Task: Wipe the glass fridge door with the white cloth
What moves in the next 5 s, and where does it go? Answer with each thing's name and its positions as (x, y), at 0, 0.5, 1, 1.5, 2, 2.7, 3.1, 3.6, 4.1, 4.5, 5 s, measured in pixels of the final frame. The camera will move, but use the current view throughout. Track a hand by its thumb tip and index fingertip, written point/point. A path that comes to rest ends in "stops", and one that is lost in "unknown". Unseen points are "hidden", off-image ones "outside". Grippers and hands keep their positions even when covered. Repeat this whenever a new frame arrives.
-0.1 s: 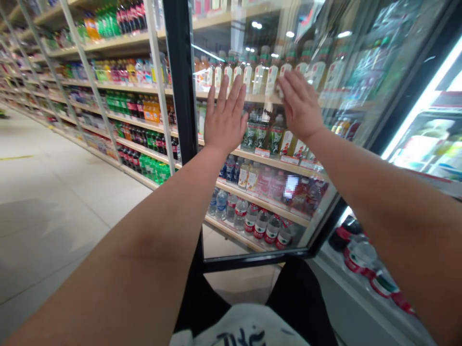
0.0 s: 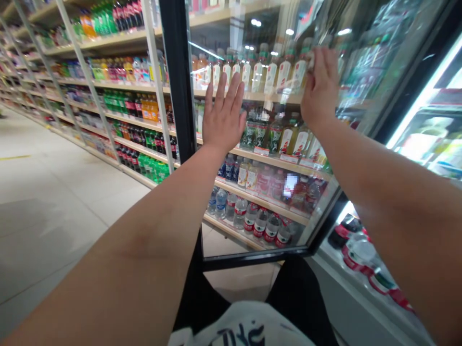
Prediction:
white cloth: (311, 62) (287, 74) (275, 94) (288, 78) (268, 96) (294, 83) (273, 100) hidden hidden hidden hidden
right hand: (304, 81)/(304, 57) (291, 80)/(287, 60) (282, 100)/(273, 83) (285, 96)/(278, 76) (276, 102)/(265, 85) (291, 100)/(284, 80) (280, 117)/(266, 98) (267, 123)/(248, 107) (269, 113)/(254, 90) (280, 102)/(271, 77) (273, 114)/(257, 99)

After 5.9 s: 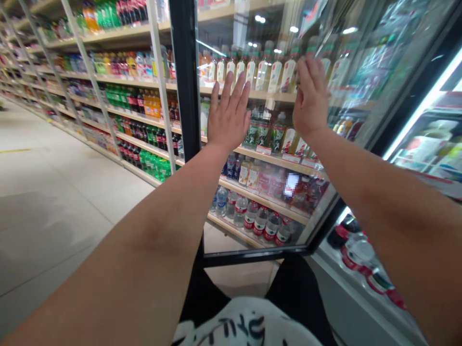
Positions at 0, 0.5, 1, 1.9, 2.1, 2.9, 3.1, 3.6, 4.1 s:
white cloth: (298, 77) hidden hidden hidden (277, 82) hidden hidden hidden (303, 97)
right hand: (295, 92)/(286, 73) (287, 107)/(274, 88) (286, 103)/(274, 83) (286, 106)/(272, 87) (282, 97)/(270, 81) (288, 98)/(276, 77) (289, 123)/(277, 103) (329, 117)/(334, 95) (303, 114)/(299, 90)

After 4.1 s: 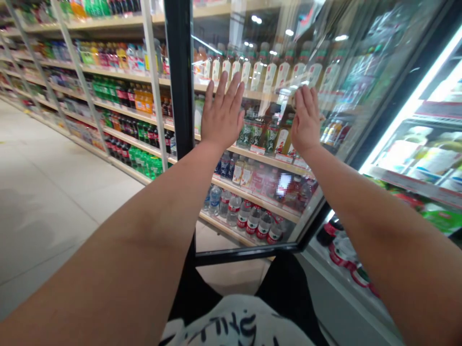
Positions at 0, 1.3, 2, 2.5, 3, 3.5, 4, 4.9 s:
white cloth: (295, 99) hidden (278, 121) (306, 120) (270, 104) (270, 123) (263, 138) (253, 98)
left hand: (246, 113)/(248, 80) (244, 112)/(247, 80) (246, 112)/(246, 79) (246, 112)/(247, 81) (264, 137)/(277, 114) (267, 145)/(276, 136) (254, 150)/(273, 138) (244, 123)/(262, 106)

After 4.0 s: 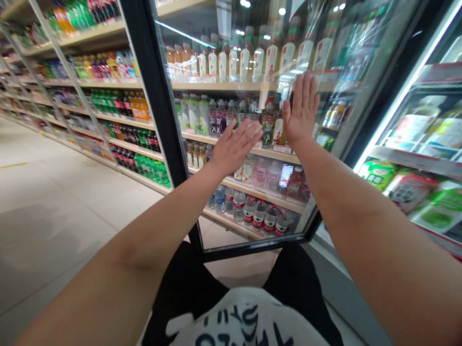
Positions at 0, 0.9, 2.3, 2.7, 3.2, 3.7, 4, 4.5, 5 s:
white cloth: (252, 130) (234, 88) (233, 87) (228, 67) (253, 113) (248, 117) (250, 102) (257, 119) (260, 97)
left hand: (244, 144)/(263, 129) (229, 116)/(245, 95) (238, 110)/(250, 95) (234, 107)/(248, 84) (248, 132)/(264, 111) (249, 139)/(266, 123) (251, 132)/(263, 110) (248, 135)/(266, 126) (252, 116)/(272, 107)

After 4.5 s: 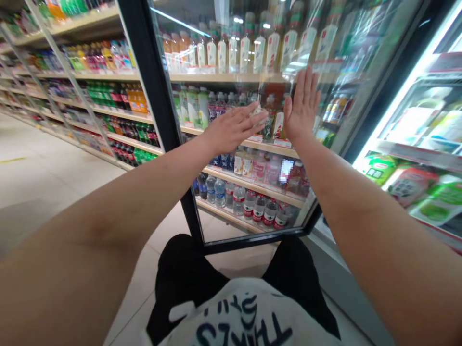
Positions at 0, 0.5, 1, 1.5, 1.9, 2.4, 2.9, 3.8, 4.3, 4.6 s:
white cloth: (256, 111) (260, 87) (250, 72) (255, 98) (254, 71) (246, 97) (252, 91) (260, 97) (263, 107) (271, 93)
left hand: (248, 128)/(265, 119) (252, 108)/(273, 98) (245, 97)/(266, 86) (243, 112)/(265, 99) (249, 96)/(267, 51) (239, 115)/(243, 68) (244, 127)/(244, 63) (241, 114)/(243, 68) (240, 111)/(244, 70) (239, 112)/(243, 71)
right hand: (289, 95)/(299, 74) (289, 97)/(298, 74) (289, 97)/(299, 75) (290, 97)/(298, 75) (254, 110)/(247, 77) (260, 107)/(251, 89) (252, 111)/(249, 102) (264, 109)/(252, 96) (270, 118)/(256, 105) (273, 110)/(266, 88)

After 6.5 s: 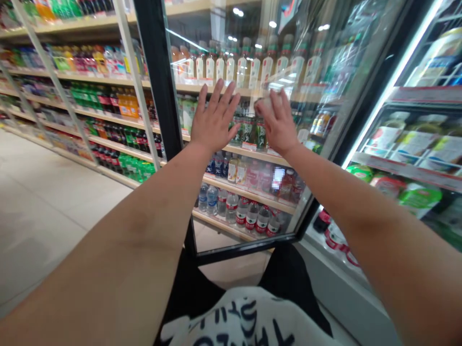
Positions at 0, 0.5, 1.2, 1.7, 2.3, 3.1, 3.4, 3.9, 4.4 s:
white cloth: (263, 105) (262, 102) (255, 110) (274, 91) (261, 119) (261, 134) (275, 132) (323, 114) hidden
left hand: (242, 126)/(247, 95) (244, 126)/(246, 96) (241, 125)/(242, 95) (241, 126)/(241, 97) (243, 124)/(242, 96) (238, 126)/(243, 95) (238, 125)/(244, 92) (239, 124)/(245, 92) (233, 124)/(241, 94)
right hand: (270, 114)/(259, 102) (261, 112)/(252, 109) (254, 117)/(251, 117) (270, 107)/(263, 106) (270, 122)/(260, 119) (268, 135)/(258, 130) (280, 134)/(271, 127) (313, 124)/(309, 112) (265, 137)/(252, 132)

